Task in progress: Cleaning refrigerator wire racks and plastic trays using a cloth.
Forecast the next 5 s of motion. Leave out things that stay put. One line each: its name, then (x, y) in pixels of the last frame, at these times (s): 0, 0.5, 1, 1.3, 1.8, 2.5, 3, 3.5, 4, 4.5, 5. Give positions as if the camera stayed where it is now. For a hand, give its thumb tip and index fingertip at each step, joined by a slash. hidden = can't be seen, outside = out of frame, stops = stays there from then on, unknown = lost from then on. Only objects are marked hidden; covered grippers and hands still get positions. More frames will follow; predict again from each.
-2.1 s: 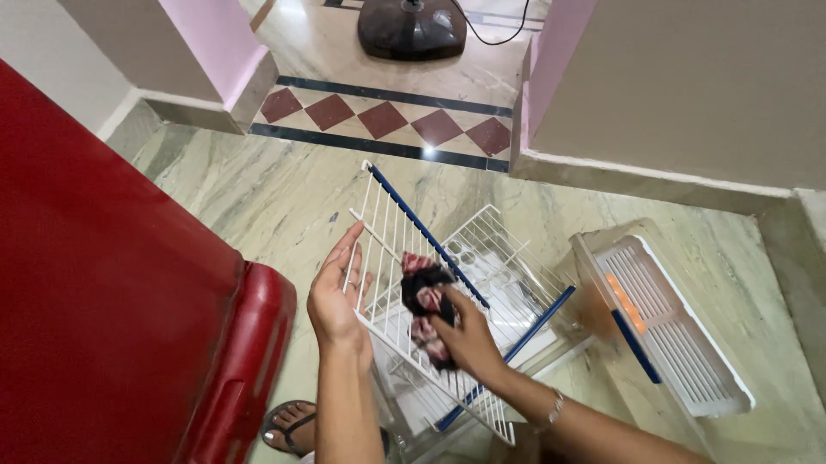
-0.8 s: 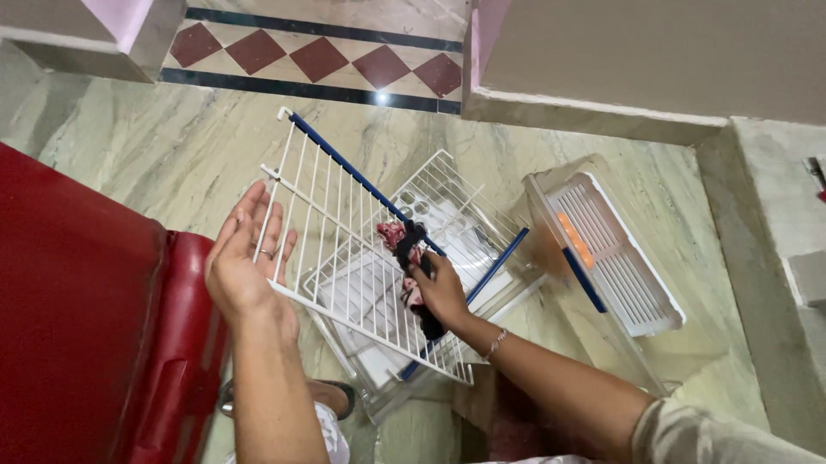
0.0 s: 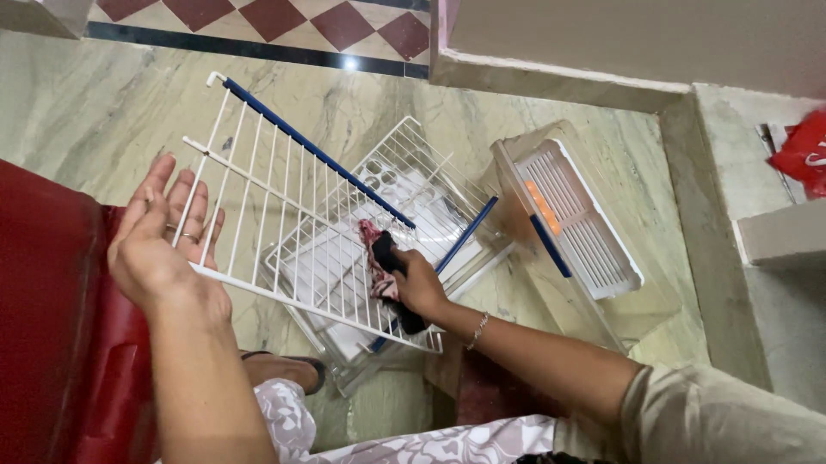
white wire fridge rack with blue trim: (314, 219) (316, 214) (305, 221) (311, 222) (313, 219) (310, 217) (319, 216) (324, 207) (329, 208) (324, 212) (331, 213)
red and black patterned cloth: (390, 272) (407, 269) (410, 316) (409, 279) (416, 296) (411, 280) (406, 259) (398, 276) (382, 215) (256, 133) (299, 142)
left hand: (146, 191)/(165, 160) (144, 193)/(168, 166) (143, 192)/(164, 163) (143, 198)/(170, 175) (138, 189)/(168, 173) (139, 188)/(171, 173) (147, 186)/(177, 171) (149, 171)/(182, 166) (184, 173)/(204, 158) (215, 192)/(201, 149) (246, 192)/(225, 144)
right hand: (395, 273)/(394, 249) (413, 269)/(421, 237) (397, 319)/(407, 301) (400, 264)/(423, 259) (397, 298)/(414, 279) (404, 273)/(416, 258) (398, 244)/(403, 228) (386, 271)/(400, 251) (375, 226)/(366, 205) (233, 157)/(233, 103) (292, 154)/(292, 120)

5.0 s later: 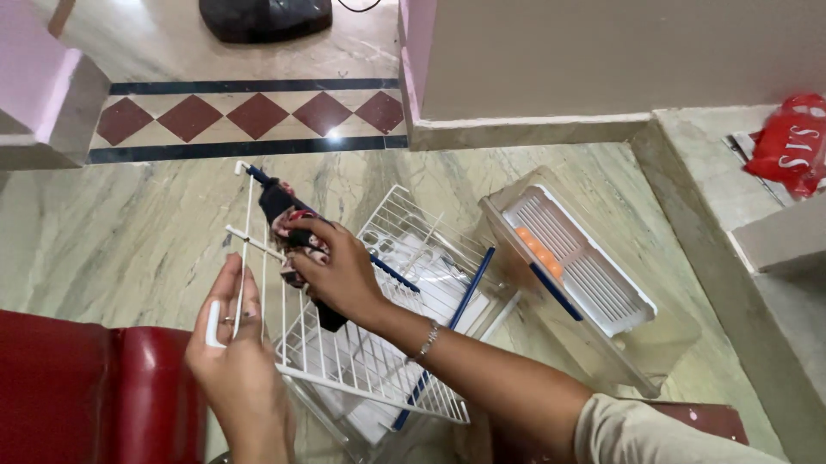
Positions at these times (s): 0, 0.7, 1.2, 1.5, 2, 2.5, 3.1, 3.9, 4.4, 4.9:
red and black patterned cloth: (299, 242) (282, 240) (276, 203) (288, 248) (291, 219) (315, 226) (341, 258) (361, 261) (368, 294) (365, 260)
left hand: (256, 304)/(233, 262) (273, 319)/(236, 264) (270, 322)/(240, 263) (260, 324)/(230, 267) (262, 321)/(231, 261) (261, 320)/(229, 267) (260, 318)/(227, 266) (254, 313)/(223, 264) stops
right hand: (294, 255)/(290, 224) (291, 269)/(263, 236) (293, 227)/(264, 195) (320, 286)/(290, 253) (301, 247)/(282, 218) (324, 252)/(306, 221) (357, 287)/(333, 260) (370, 280)/(349, 254) (382, 320)/(364, 296) (377, 286)/(357, 258)

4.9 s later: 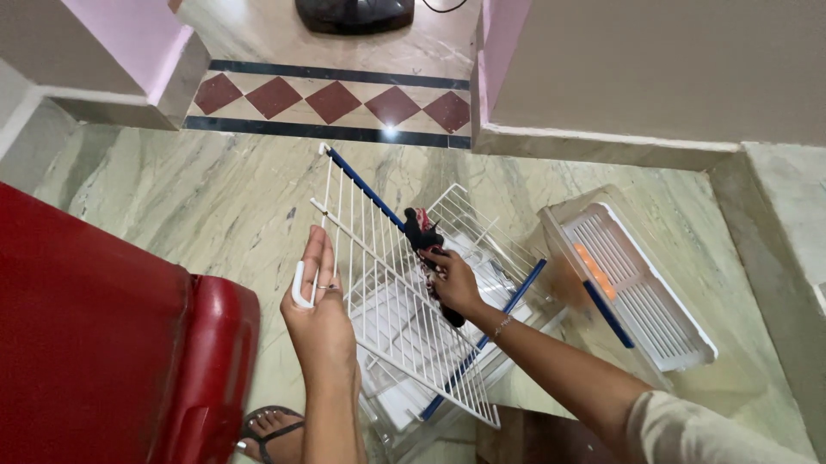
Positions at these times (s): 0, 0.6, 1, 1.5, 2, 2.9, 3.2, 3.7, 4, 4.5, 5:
white wire fridge rack with blue trim: (396, 294) (391, 291) (390, 287) (388, 291) (395, 283) (388, 280) (382, 281) (391, 295) (400, 305) (431, 290) (410, 263)
red and black patterned cloth: (429, 254) (429, 257) (451, 310) (440, 272) (455, 283) (452, 280) (470, 329) (468, 317) (492, 336) (401, 166) (421, 125)
left hand: (335, 284)/(314, 232) (332, 281)/(311, 230) (325, 283)/(310, 232) (321, 279)/(309, 233) (334, 280)/(317, 224) (325, 279)/(307, 226) (320, 275)/(304, 226) (327, 284)/(306, 234) (335, 289)/(311, 231) (421, 357)/(427, 312) (389, 340)/(375, 259)
right hand: (437, 280)/(421, 251) (431, 274)/(423, 253) (454, 325)/(439, 300) (435, 286)/(427, 266) (458, 297)/(447, 271) (452, 284)/(450, 261) (471, 325)/(463, 323) (464, 307)/(466, 304) (473, 323)/(478, 334) (399, 128)/(401, 143) (438, 82)/(427, 84)

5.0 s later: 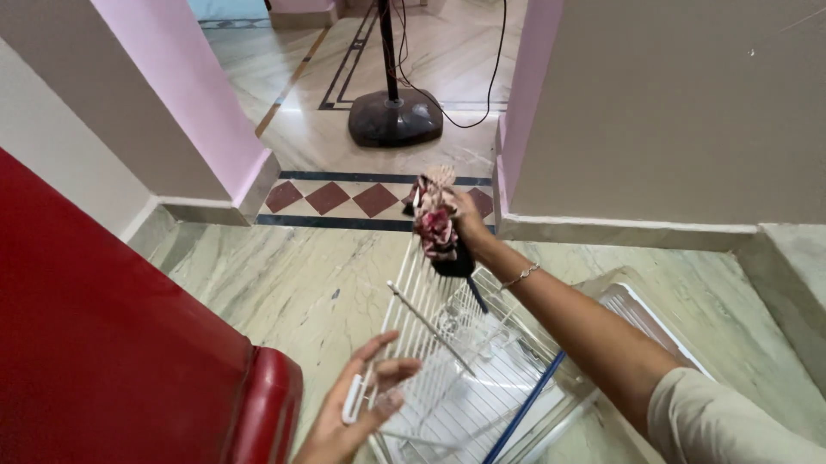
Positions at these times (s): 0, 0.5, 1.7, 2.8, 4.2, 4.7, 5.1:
white wire fridge rack with blue trim: (426, 338) (459, 352) (463, 373) (475, 373) (465, 368) stops
red and black patterned cloth: (439, 224) (412, 311) (473, 302) (493, 290) (462, 387) (476, 388) (481, 387)
left hand: (401, 394)/(394, 329) (387, 332)/(380, 316) (372, 339)/(386, 328) (411, 337)/(430, 322) (370, 347)/(389, 312) (373, 342)/(393, 313) (375, 342)/(405, 313)
right hand: (451, 192)/(443, 193) (412, 317)/(397, 282) (461, 293)/(462, 286) (494, 259)/(495, 262) (421, 360)/(411, 345) (422, 362)/(411, 346) (432, 352)/(429, 340)

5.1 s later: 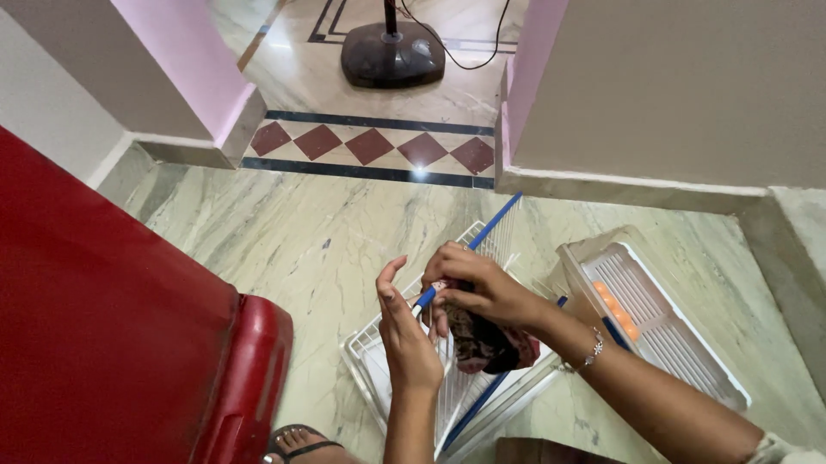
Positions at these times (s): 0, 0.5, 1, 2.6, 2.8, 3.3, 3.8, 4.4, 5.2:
white wire fridge rack with blue trim: (474, 316) (470, 321) (450, 323) (462, 391) (463, 390) (454, 378) (458, 366) (468, 369) (458, 370)
red and black patterned cloth: (485, 335) (485, 333) (472, 333) (631, 279) (578, 278) (501, 293) (663, 302) (480, 282) (452, 327)
left hand: (378, 286)/(408, 258) (385, 285)/(402, 256) (402, 326)/(386, 313) (435, 437)/(425, 450) (439, 437)/(428, 448) (453, 462)/outside (466, 462)/outside (459, 445)/(431, 456) (421, 323)/(397, 316)
right hand: (436, 299)/(433, 287) (438, 297)/(433, 280) (439, 301)/(434, 288) (673, 223)/(664, 214) (583, 244)/(582, 202) (527, 269)/(528, 257) (733, 300)/(758, 303) (538, 258)/(537, 257) (499, 309)/(492, 262)

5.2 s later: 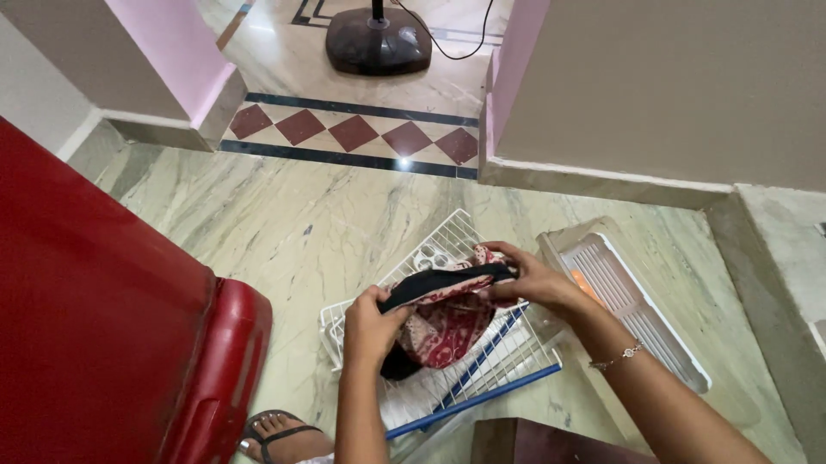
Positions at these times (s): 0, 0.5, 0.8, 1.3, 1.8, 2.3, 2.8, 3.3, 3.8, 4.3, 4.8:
red and black patterned cloth: (439, 313) (445, 296) (397, 304) (370, 294) (379, 307) (409, 284) (426, 295) (441, 288) (446, 299) (436, 346) (429, 339)
left hand: (408, 309)/(384, 302) (374, 312)/(363, 313) (306, 278)/(328, 273) (318, 258)/(357, 242) (296, 265)/(350, 248) (284, 275)/(290, 274) (330, 291)/(308, 311) (350, 307)/(305, 276) (334, 301)/(323, 315) (408, 294)/(405, 313) (427, 300)/(427, 315)
right hand: (486, 296)/(480, 250) (544, 251)/(534, 233) (565, 299)/(544, 280) (437, 314)/(424, 331) (443, 289)/(398, 307) (537, 221)/(522, 230) (557, 251)/(544, 242) (577, 264)/(564, 242) (553, 246)/(544, 253) (419, 314)/(413, 308) (444, 342)/(415, 282)

